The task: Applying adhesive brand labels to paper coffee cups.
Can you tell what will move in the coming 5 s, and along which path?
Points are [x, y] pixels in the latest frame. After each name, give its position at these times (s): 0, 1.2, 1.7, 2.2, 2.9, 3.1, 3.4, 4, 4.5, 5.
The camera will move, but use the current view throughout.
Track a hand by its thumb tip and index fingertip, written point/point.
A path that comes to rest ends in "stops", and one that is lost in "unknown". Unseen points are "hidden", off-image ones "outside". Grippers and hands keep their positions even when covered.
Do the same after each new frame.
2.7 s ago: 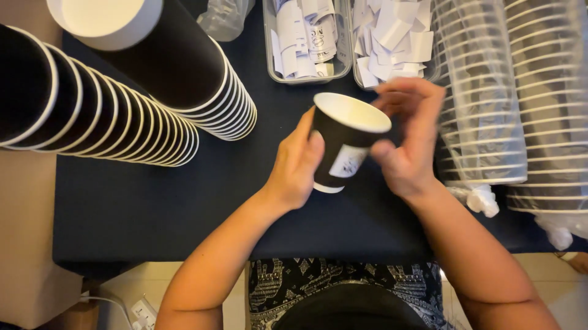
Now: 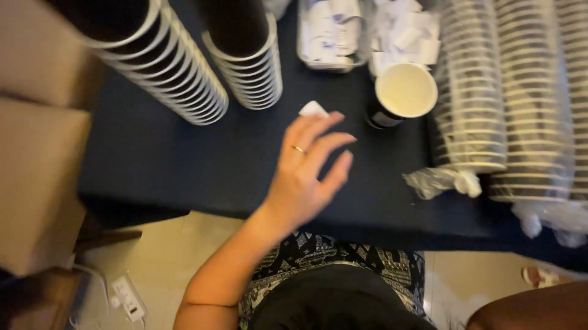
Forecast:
plastic-wrapped sleeve of cups: hidden outside [100, 112] [114, 118] [127, 112] stops
white MC Coffee label: [313, 109] [313, 109] [313, 109] [313, 109] [302, 115] [302, 119] [304, 108] [341, 111] [341, 121] [345, 106]
left hand: [347, 154]/[350, 138] [114, 280]/[28, 247] [122, 177]/[74, 130] [103, 160]/[73, 117] [5, 151]/outside [42, 191]/outside [304, 144]/[318, 130] [335, 106]/[336, 101] [333, 110]/[337, 104] [330, 98]/[333, 88]
right hand: [542, 126]/[556, 94] [95, 329]/[81, 204] [268, 220]/[257, 188] [302, 160]/[297, 141] [312, 132]/[307, 117] [316, 130]/[316, 135] [316, 119]/[316, 117] [359, 103]/[343, 109] [342, 119]/[343, 108] [340, 117]/[337, 114]

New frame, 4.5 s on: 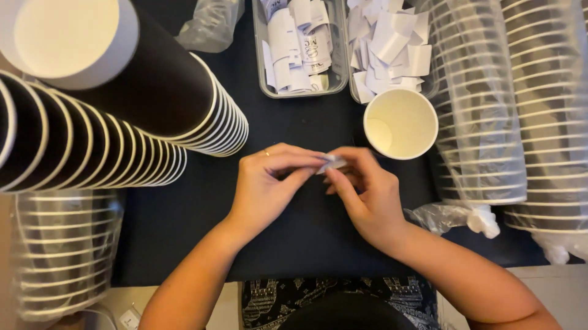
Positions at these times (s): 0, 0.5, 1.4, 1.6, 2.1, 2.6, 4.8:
white MC Coffee label: [331, 163] [324, 148] [262, 222] [214, 300] outside outside [258, 295]
left hand: [320, 167]/[324, 162] [314, 159]/[316, 149] [276, 239]/[264, 221] [232, 318]/[216, 293] outside outside [244, 315]/[244, 316]
right hand: [333, 172]/[332, 156] [330, 169]/[326, 163] [291, 225]/[293, 216] [255, 298]/[248, 296] outside outside [360, 191]/[358, 186]

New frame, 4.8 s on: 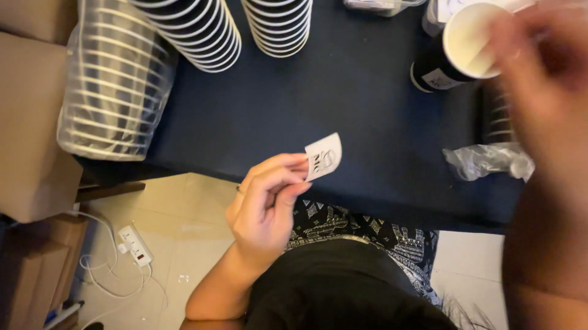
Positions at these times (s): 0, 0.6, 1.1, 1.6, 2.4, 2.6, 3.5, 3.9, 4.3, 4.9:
white MC Coffee label: [323, 157] [318, 123] hidden hidden [291, 266] [269, 188] [226, 230] [230, 227] [226, 226] [233, 222]
black paper cup: hidden hidden hidden outside [233, 175] [242, 179] [233, 196] [239, 194] [236, 202] [224, 200]
shorter stack of black paper cups: [277, 26] [277, 26] outside [307, 30] [302, 49] stops
left hand: [300, 178]/[300, 179] [313, 191]/[287, 171] outside [326, 76]/outside [197, 190]/[217, 162] [195, 214]/[223, 167] [198, 256]/[198, 176] [206, 233]/[204, 178] [180, 236]/[202, 185] [177, 236]/[172, 184]
right hand: [448, 77]/[442, 78] [331, 131]/[335, 128] unknown

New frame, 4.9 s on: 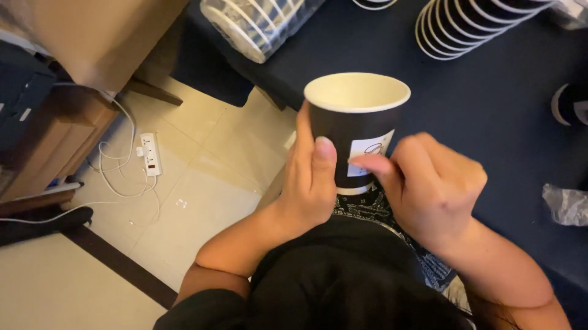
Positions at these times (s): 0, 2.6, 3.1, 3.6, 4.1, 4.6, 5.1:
black paper cup: [356, 131] outside stops
white MC Coffee label: hidden hidden hidden hidden [470, 137] [410, 147] [408, 149]
left hand: [323, 141]/[312, 92] [437, 133]/[417, 70] [441, 133]/[440, 80] [441, 138]/[456, 114] [459, 186]/[479, 151] [420, 169]/[420, 145] [426, 178]/[419, 147]
right hand: [361, 162]/[412, 181] outside unknown

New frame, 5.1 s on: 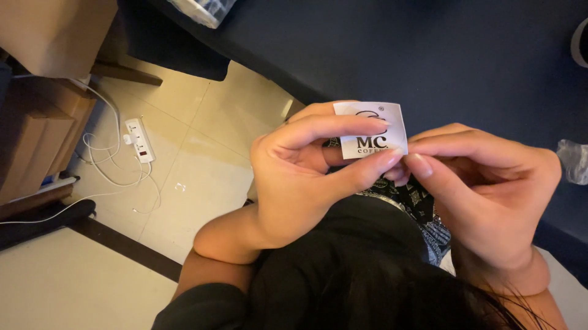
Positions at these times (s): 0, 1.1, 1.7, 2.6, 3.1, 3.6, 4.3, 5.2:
white MC Coffee label: [371, 130] [374, 136] [375, 138] [377, 141] [377, 140] [403, 138] [332, 115] [491, 128]
left hand: [389, 168]/[378, 130] [391, 170]/[381, 135] [391, 173]/[382, 140] [394, 178]/[386, 142] [395, 176]/[385, 140] [412, 186]/[413, 147] [287, 119]/[286, 117] [457, 178]/[452, 166]
right hand: [409, 160]/[407, 151] [410, 168]/[406, 160] [410, 170]/[404, 167] [414, 171]/[404, 171] [412, 170]/[406, 171] [415, 177]/[415, 169] outside [534, 148]/[524, 135]

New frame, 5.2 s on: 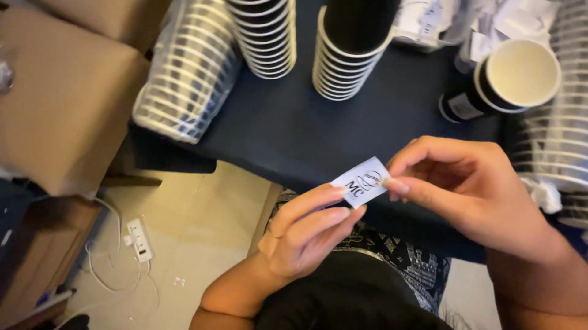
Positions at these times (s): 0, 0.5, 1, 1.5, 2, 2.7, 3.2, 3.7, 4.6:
white MC Coffee label: [363, 182] [359, 214] [356, 240] [353, 263] [386, 197] [353, 196] [337, 188] [352, 195] [354, 192]
black paper cup: [360, 23] [358, 85] [356, 130] [354, 164] [353, 172] [348, 184] [339, 181] [349, 180] [347, 185]
shorter stack of black paper cups: [345, 66] [357, 58] [347, 63] [342, 73] stops
left hand: [360, 217]/[337, 209] [395, 57]/outside [378, 72]/[303, 7] [344, 163]/[361, 155] [339, 174]/[338, 139] [346, 193]/[336, 150] [299, 168]/[323, 145] [320, 177]/[318, 145] [313, 176]/[327, 152]

